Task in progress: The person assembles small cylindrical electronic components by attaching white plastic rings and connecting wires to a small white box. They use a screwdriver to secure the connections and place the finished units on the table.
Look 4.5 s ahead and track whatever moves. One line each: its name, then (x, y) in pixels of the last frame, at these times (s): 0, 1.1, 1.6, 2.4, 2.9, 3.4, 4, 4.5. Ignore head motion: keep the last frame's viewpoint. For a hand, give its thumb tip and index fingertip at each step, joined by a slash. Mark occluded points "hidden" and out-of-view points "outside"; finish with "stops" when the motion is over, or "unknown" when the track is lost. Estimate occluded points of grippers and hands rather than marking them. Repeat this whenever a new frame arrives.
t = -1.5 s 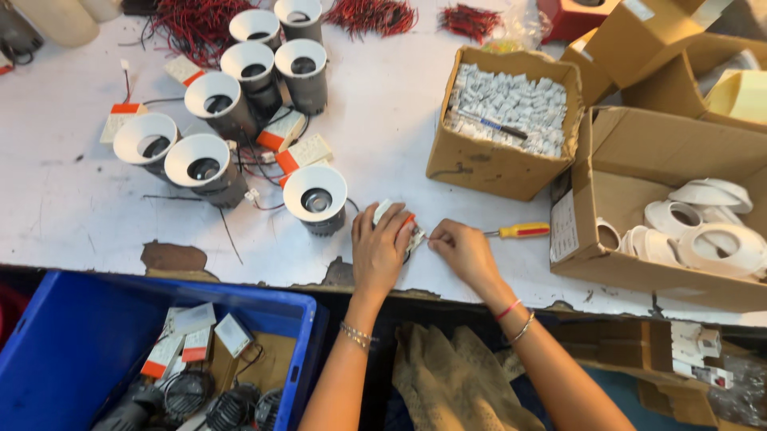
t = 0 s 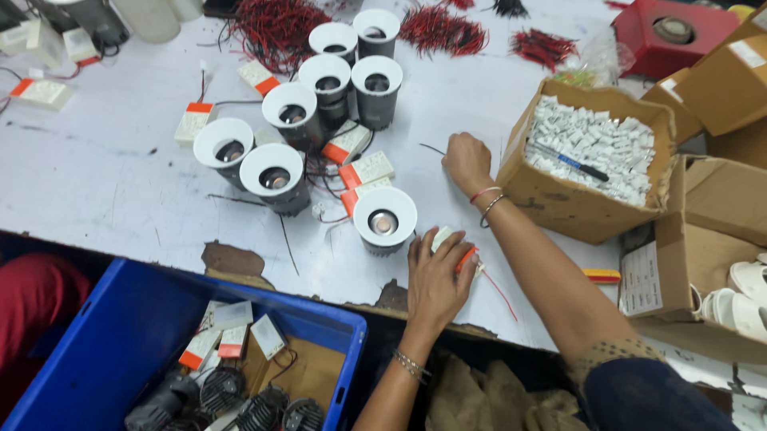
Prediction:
short black wire: (436, 150) (505, 339) (496, 335) (498, 337) (511, 292) (495, 291) stops
left hand: (472, 260)/(468, 247) (502, 322)/(497, 316) (489, 313)/(484, 306) (494, 324)/(491, 323) (477, 298)/(473, 245) (472, 294)/(469, 248) (491, 301)/(467, 251) (490, 297)/(467, 249)
right hand: (443, 148)/(448, 148) (514, 356)/(511, 349) (506, 354)/(498, 347) (499, 345)/(498, 338) (508, 294)/(512, 293) (493, 290)/(498, 292) stops

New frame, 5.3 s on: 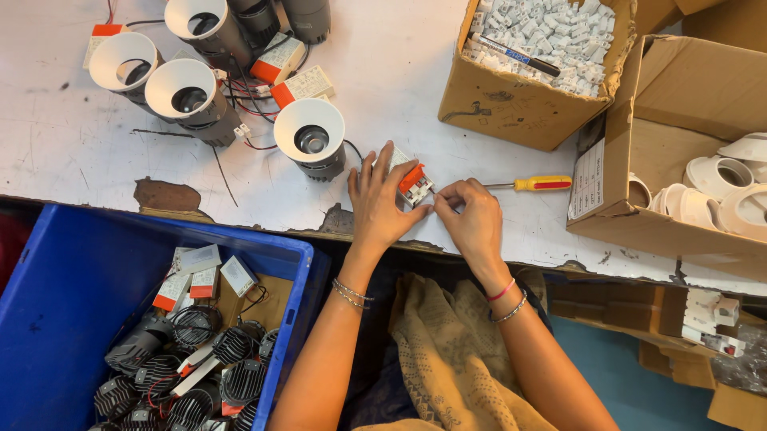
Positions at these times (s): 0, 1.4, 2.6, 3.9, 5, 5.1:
short black wire: (440, 199) (444, 203) (442, 196) (452, 226) (462, 235) (458, 242)
left hand: (430, 212)/(415, 163) (421, 212)/(415, 163) (421, 212)/(416, 163) (435, 239)/(428, 241) (431, 235)/(422, 240) (436, 231)/(427, 237)
right hand: (437, 199)/(443, 199) (432, 195)/(437, 194) (431, 193)/(436, 192) (482, 209)/(478, 207) (474, 229)/(484, 208) (449, 240)/(451, 222)

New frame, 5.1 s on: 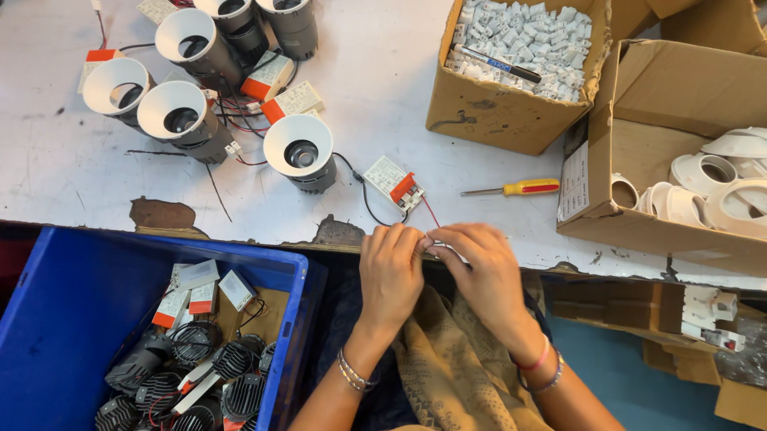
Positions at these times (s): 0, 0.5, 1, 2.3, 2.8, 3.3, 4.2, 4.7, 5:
white and orange LED driver box: (394, 183) (394, 183) (394, 183) (398, 197) stops
short black wire: (448, 248) (436, 241) (429, 239) (429, 214) stops
left hand: (427, 238)/(419, 245) (425, 240)/(421, 232) (411, 227)/(405, 221) (410, 228)/(404, 183) stops
right hand: (440, 246)/(440, 229) (439, 245)/(440, 237) (433, 241)/(431, 239) (423, 212)/(430, 211) stops

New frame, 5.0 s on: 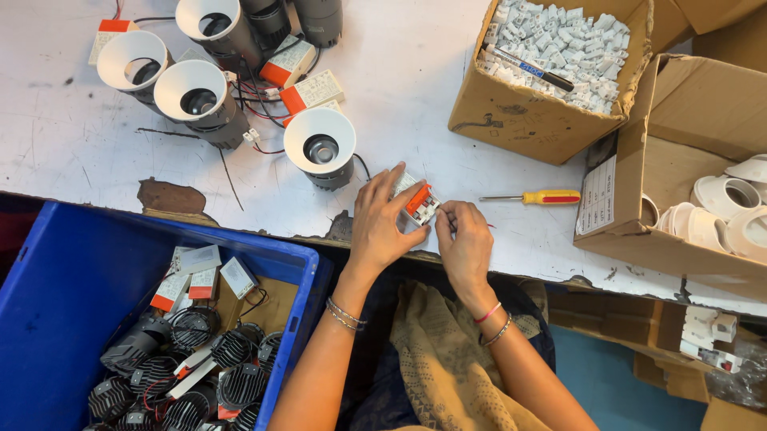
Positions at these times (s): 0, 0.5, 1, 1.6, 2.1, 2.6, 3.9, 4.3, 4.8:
short black wire: (446, 213) (445, 215) (446, 218) (446, 214) (449, 213) (449, 236) (463, 275) (448, 252) (468, 228)
left hand: (425, 230)/(423, 183) (424, 230)/(422, 182) (424, 230)/(420, 183) (424, 229)/(422, 184) (424, 228)/(420, 181) (438, 237)/(441, 227) (451, 259)/(449, 238) (441, 246)/(436, 242) (432, 229)/(397, 174)
right hand: (439, 213)/(444, 210) (439, 213)/(444, 210) (437, 213)/(442, 211) (438, 212)/(443, 210) (444, 216)/(450, 213) (455, 239)/(453, 238) (469, 237)/(463, 233) (452, 259)/(449, 252) (456, 223)/(462, 223)

